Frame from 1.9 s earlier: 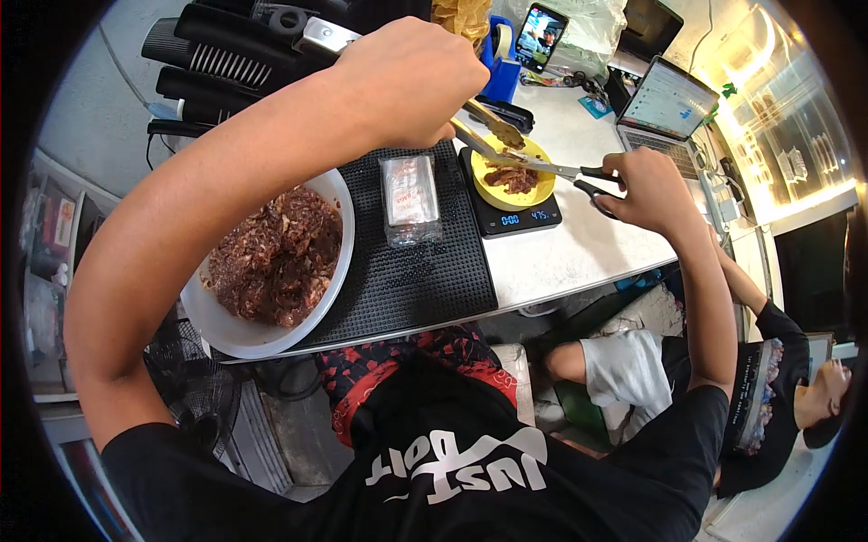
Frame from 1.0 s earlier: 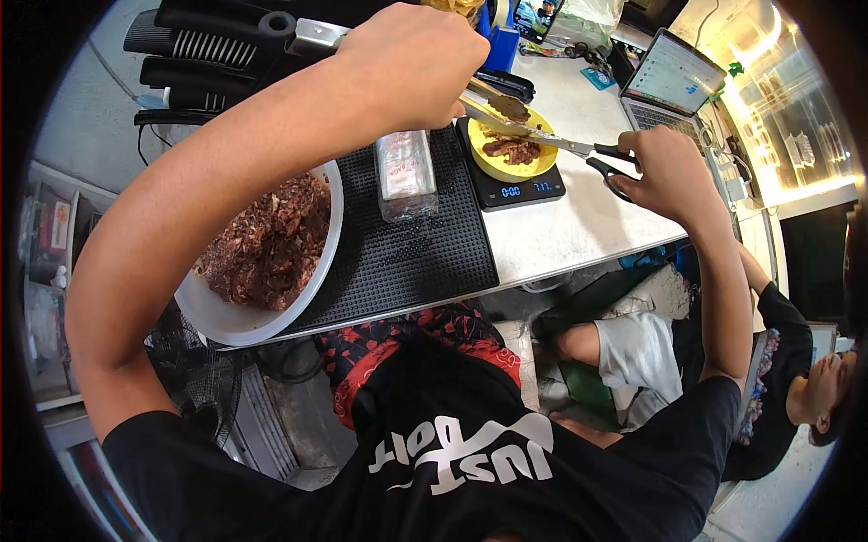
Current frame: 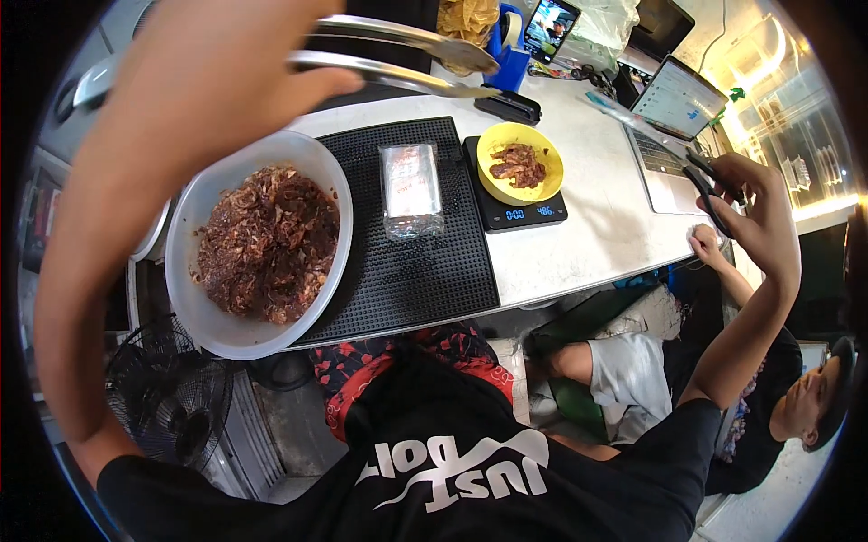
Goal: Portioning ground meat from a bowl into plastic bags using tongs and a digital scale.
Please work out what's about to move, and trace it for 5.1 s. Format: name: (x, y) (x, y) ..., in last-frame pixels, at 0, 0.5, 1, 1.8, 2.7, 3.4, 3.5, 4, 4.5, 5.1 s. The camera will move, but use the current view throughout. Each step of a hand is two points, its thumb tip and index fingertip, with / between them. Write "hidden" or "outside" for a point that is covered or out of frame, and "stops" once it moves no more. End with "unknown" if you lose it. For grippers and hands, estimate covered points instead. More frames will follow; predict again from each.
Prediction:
metal tongs: (355, 54) (119, 251) (179, 239) (103, 212) (473, 93) (498, 123) (502, 126) (492, 107) (185, 157) (207, 217)
black-handled scissors: (674, 146) (615, 120) (472, 169) (419, 162) (619, 205) (592, 192) (582, 181) (602, 192) (641, 161) (497, 176)
clump of ground meat: hidden hidden (259, 238) (200, 193) (522, 145) (518, 160) (519, 160) (511, 167) (511, 167) hidden
left hand: (298, 83)/(291, 22) (110, 287)/(93, 240) (172, 254)/(152, 237) (90, 243)/(72, 212) (437, 67)/(407, 56) (482, 74)/(470, 68) (482, 74)/(470, 65) (454, 58)/(439, 49) (157, 185)/(144, 113) (180, 228)/(167, 209)
right hand: (708, 202)/(712, 169) (635, 164)/(640, 105) (530, 217)/(542, 142) (477, 214)/(485, 134) (654, 242)/(660, 232) (621, 225)/(631, 213) (613, 221)/(624, 210) (636, 227)/(645, 209) (651, 212)/(667, 172) (545, 235)/(558, 170)

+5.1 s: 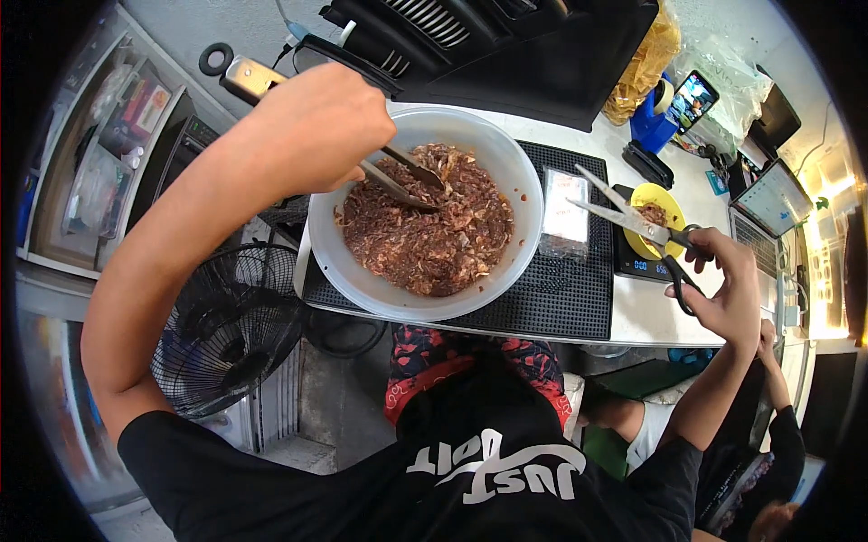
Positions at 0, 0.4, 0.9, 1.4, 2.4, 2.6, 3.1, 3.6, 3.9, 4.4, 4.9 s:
metal tongs: (380, 165) (354, 148) (304, 102) (314, 95) (295, 127) (328, 151) (288, 97) (296, 92) (295, 89) (288, 105) (299, 161)
black-handled scissors: (646, 229) (638, 233) (629, 226) (506, 174) (545, 193) (550, 212) (555, 189) (474, 150) (482, 162) (528, 185) (550, 201)
left hand: (343, 164)/(338, 140) (334, 161)/(319, 131) (267, 128)/(258, 82) (268, 121)/(263, 61) (270, 152)/(265, 101) (314, 173)/(300, 134) (240, 127)/(236, 71) (223, 125)/(230, 54) (220, 124)/(222, 57) (228, 129)/(233, 68) (278, 178)/(267, 138)
right hand: (668, 289)/(691, 240) (661, 292)/(682, 244) (656, 284)/(675, 235) (562, 232)/(584, 165) (606, 235)/(609, 174) (613, 255)/(617, 194) (614, 241)/(621, 178) (530, 206)/(544, 133) (534, 191)/(542, 153) (587, 218)/(588, 157) (615, 237)/(615, 179)

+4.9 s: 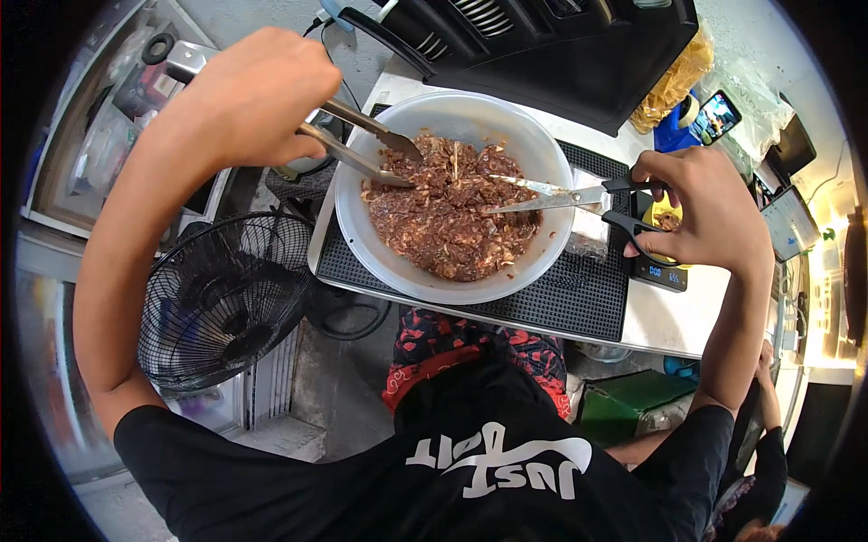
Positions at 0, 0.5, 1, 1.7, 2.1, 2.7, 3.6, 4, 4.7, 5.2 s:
metal tongs: (332, 129) (330, 82) outside (697, 170) (699, 173) (538, 22) (330, 141) (324, 111) (419, 23) (357, 35)
black-handled scissors: (580, 198) (570, 187) (550, 227) (724, 282) (696, 263) (709, 255) (737, 238) (628, 192) (629, 206) (539, 184)
small clump of ground meat: (418, 171) (445, 144) (592, 107) (673, 223) (672, 232) (672, 232) hidden hidden hidden hidden
dangling piece of ground meat: hidden hidden hidden hidden hidden hidden (411, 182) (408, 177) (527, 138) (489, 133)
left hand: (308, 144)/(301, 101) (283, 97)/(277, 53) (426, 5)/outside (684, 155)/(686, 128) (679, 148)/(679, 116) (453, 8)/outside (301, 151)/(305, 114) (287, 124)/(283, 84) (322, 39)/outside (293, 57)/(282, 18)
right hand: (640, 239)/(645, 183) (629, 226)/(636, 173) (587, 280)/(612, 237) (736, 328)/(751, 316) (707, 301)/(722, 291) (717, 299)/(736, 284) (748, 286)/(768, 252) (671, 247)/(689, 207) (654, 270)/(682, 227) (587, 219)/(599, 191)

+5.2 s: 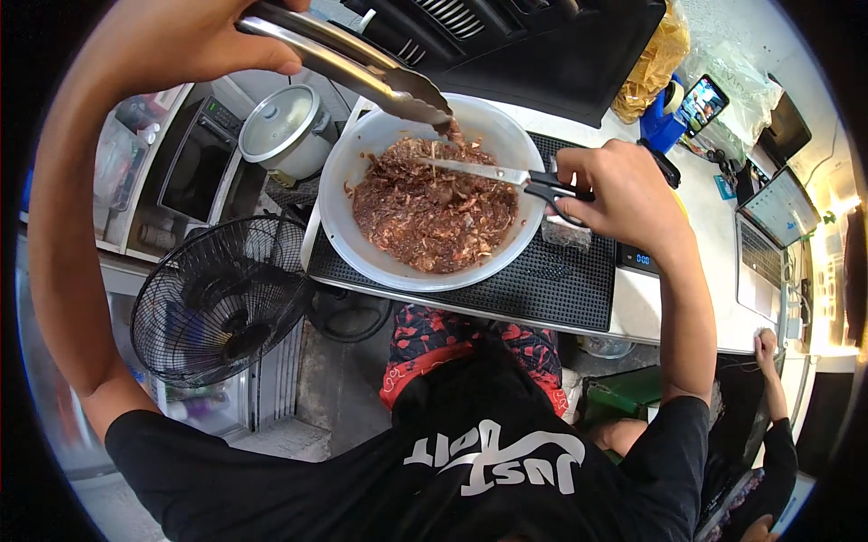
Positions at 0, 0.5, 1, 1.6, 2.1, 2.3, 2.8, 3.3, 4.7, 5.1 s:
metal tongs: (325, 50) (369, 14) (370, 5) (612, 38) (684, 156) (686, 146) (680, 167) (676, 167) (715, 128) (703, 117)
black-handled scissors: (513, 176) (574, 189) (512, 191) (709, 254) (718, 286) (719, 278) (719, 283) (719, 283) (711, 265) (708, 259)
dangling piece of ground meat: (449, 129) (493, 94) (486, 84) (666, 141) (675, 218) (676, 218) (676, 218) (676, 218) hidden hidden
left hand: (270, 74)/(259, 41) (275, 54)/(264, 22) (260, 64)/(243, 32) outside (671, 136)/(664, 109) (676, 127)/(670, 103) (665, 132)/(664, 119) (663, 131)/(663, 119) (696, 111)/(685, 79) (680, 94)/(672, 67)
right hand: (562, 207)/(574, 179) (621, 238)/(641, 191) (566, 207)/(566, 182) (719, 307)/(740, 289) (721, 333)/(743, 318) (722, 326)/(743, 313) (722, 330)/(744, 315) (723, 331)/(744, 315) (714, 313)/(738, 293) (716, 306)/(736, 287)

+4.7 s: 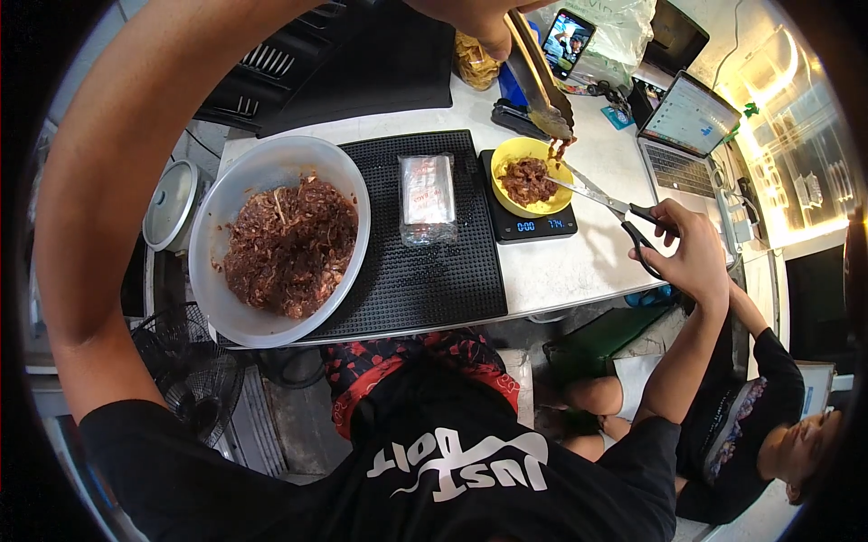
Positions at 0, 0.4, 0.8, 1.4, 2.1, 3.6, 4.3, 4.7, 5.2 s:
metal tongs: (526, 57) (503, 51) (515, 70) (506, 65) (496, 80) (499, 95) (502, 93) (502, 95) (494, 92)
black-handled scissors: (613, 205) (608, 200) (607, 189) (601, 203) (603, 165) (619, 160) (615, 163) (606, 173) (610, 177)
left hand: (494, 48)/(465, 20) (465, 40)/(440, 15) (482, 54)/(471, 29) (466, 46)/(452, 22) (465, 52)/(455, 33) (471, 70)/(478, 50) (469, 67)/(476, 49) (468, 79)/(477, 55) (465, 70)/(474, 42)
right hand: (632, 253)/(656, 223) (632, 246)/(652, 218) (638, 226)/(651, 212) (632, 241)/(646, 212) (657, 176)/(644, 141) (673, 166)/(664, 138) (662, 182)/(665, 162) (650, 195)/(655, 179) (649, 209)/(657, 190)

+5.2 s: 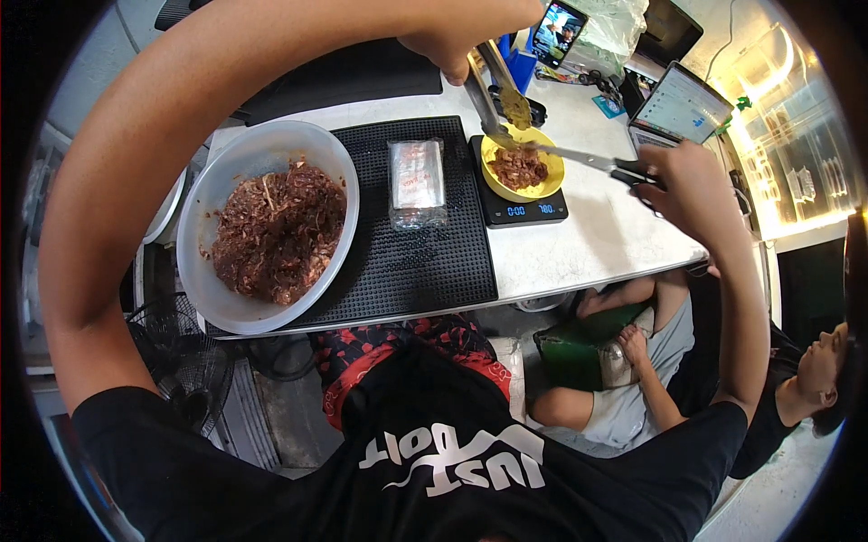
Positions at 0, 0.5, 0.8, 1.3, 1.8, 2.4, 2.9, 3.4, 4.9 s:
metal tongs: (486, 75) (482, 71) (477, 69) (480, 73) (485, 69) (494, 72) (464, 71) (408, 78) (418, 78)
black-handled scissors: (601, 163) (621, 152) (625, 151) (623, 156) (584, 168) (588, 167) (604, 181) (603, 190) (605, 216)
left hand: (457, 52)/(466, 26) (448, 51)/(459, 24) (443, 49)/(452, 21) (443, 52)/(453, 27) (451, 44)/(458, 21) (465, 52)/(467, 28) (435, 72)/(421, 39) (400, 99)/(374, 57) (411, 97)/(386, 60)
right hand: (640, 194)/(648, 176) (664, 182)/(673, 166) (671, 181)/(678, 162) (669, 186)/(676, 170) (626, 199)/(637, 171) (635, 191)/(639, 179) (622, 210)/(635, 212) (641, 226)/(612, 234) (620, 257)/(620, 252)

